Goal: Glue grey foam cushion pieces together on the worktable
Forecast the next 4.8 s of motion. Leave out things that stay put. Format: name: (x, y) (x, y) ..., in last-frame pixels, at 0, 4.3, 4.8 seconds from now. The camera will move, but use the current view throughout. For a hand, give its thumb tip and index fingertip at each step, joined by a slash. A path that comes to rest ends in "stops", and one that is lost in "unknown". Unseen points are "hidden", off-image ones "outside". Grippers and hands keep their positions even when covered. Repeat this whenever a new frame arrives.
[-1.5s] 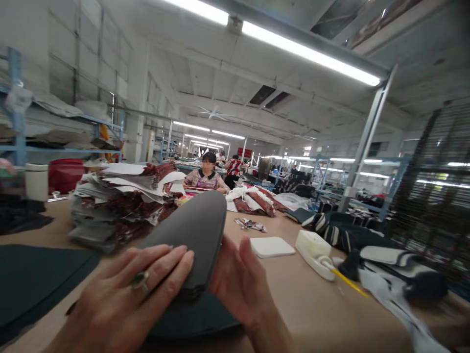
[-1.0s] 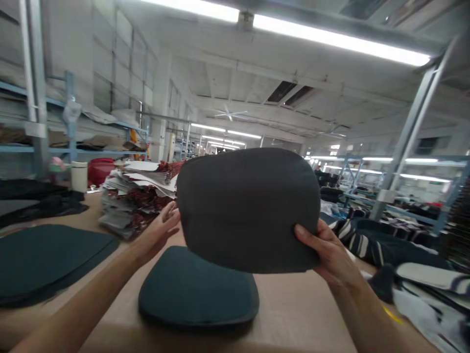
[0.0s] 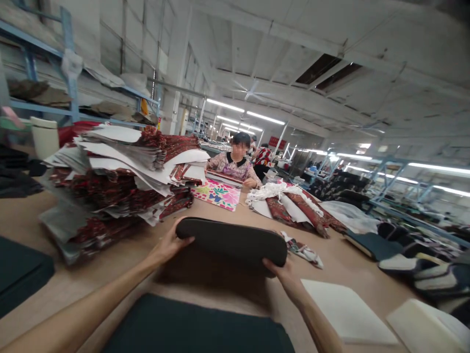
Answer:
stack of grey foam pieces: (231, 247) (216, 267) (216, 267)
right hand: (269, 259)/(269, 252) outside unknown

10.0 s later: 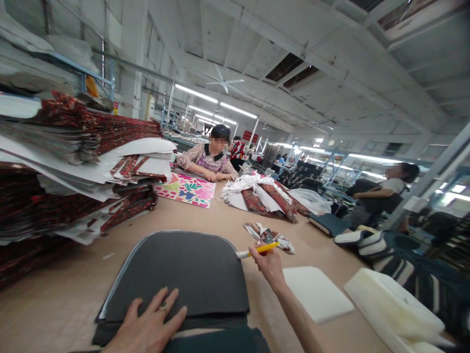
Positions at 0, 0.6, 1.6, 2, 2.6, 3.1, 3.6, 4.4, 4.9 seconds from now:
single grey foam piece: (178, 275) (178, 275) (178, 275) (178, 275) (192, 267) (191, 269) (196, 251) (242, 240) hidden
yellow-handled glue brush: (258, 250) (279, 296) (155, 280) (229, 275) (300, 259) (286, 277) (253, 237) (445, 330) hidden
left hand: outside/(188, 311) outside/(190, 312) (120, 281)/(149, 262) (125, 278)/(152, 262) (151, 296)/(165, 260) (157, 296)/(171, 268) (134, 287)/(156, 272) unknown
right hand: (249, 245)/(251, 252) (264, 291)/(267, 302) (143, 285)/(145, 290) (221, 279)/(223, 283) (284, 256)/(286, 261) (271, 272)/(266, 257) (247, 249)/(243, 228) (372, 307)/(353, 236) unknown

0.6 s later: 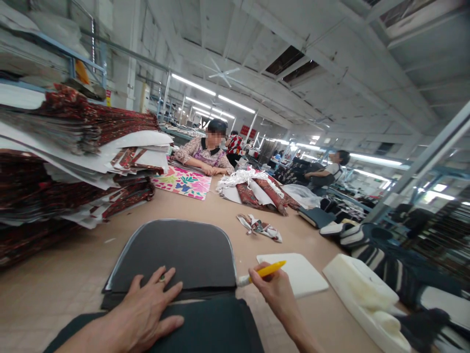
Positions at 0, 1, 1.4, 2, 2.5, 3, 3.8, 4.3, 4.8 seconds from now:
single grey foam piece: (176, 256) (176, 256) (176, 256) (187, 251) (186, 252) (191, 237) (231, 223) outside hidden
yellow-handled glue brush: (261, 273) (154, 258) (219, 256) (281, 242) (269, 258) (243, 226) (365, 278) hidden hidden
left hand: (178, 318)/(185, 286) (122, 261)/(147, 246) (126, 258)/(150, 246) (150, 273)/(162, 244) (155, 272)/(168, 251) (135, 265)/(155, 253) unknown
right hand: (249, 268)/(252, 277) (143, 262)/(145, 267) (212, 259)/(214, 263) (268, 240)/(270, 245) (257, 253)/(253, 242) (237, 236)/(234, 217) (319, 265)/(316, 218) unknown

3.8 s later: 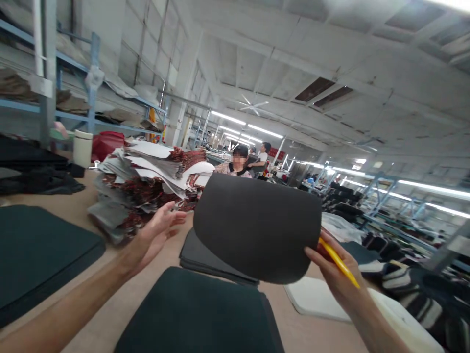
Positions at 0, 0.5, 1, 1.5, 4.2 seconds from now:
single grey foam piece: (258, 226) (343, 287) (288, 300) (218, 307) (358, 284)
yellow-handled glue brush: (334, 258) outside outside (338, 344) outside
left hand: (174, 213)/(177, 204) (203, 258)/(206, 259) (157, 289)/(172, 277) (139, 291)/(138, 288) (173, 303)/(180, 273)
right hand: (307, 247)/(312, 225) outside/(440, 289) outside/(404, 304) (315, 343)/(314, 296) (431, 305)/(432, 264)

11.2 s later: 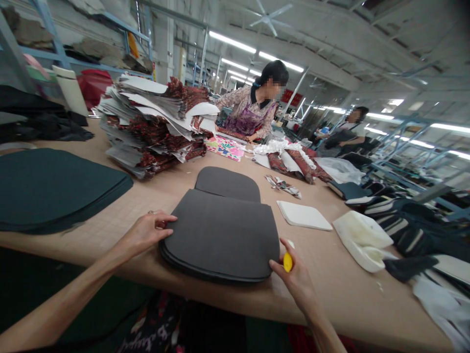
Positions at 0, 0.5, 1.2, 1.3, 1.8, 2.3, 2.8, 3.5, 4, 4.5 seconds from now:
yellow-handled glue brush: (288, 259) (288, 259) (287, 259) (287, 260) (288, 256) (288, 253) (284, 254) (281, 258) (257, 277) (245, 284)
left hand: (173, 231)/(179, 222) (174, 231)/(179, 222) (169, 235)/(178, 226) (168, 235)/(177, 226) (171, 228)/(185, 225) (171, 229)/(188, 227) (172, 230)/(190, 226) (171, 233)/(191, 230) (209, 267)/(216, 273) (210, 269)/(215, 273)
right hand: (273, 259)/(280, 238) (273, 260)/(280, 239) (271, 261)/(278, 241) (271, 261)/(278, 241) (275, 260)/(280, 237) (276, 260)/(280, 234) (277, 266)/(279, 234) (273, 264)/(270, 242) (247, 279)/(239, 258) (235, 282)/(227, 264)

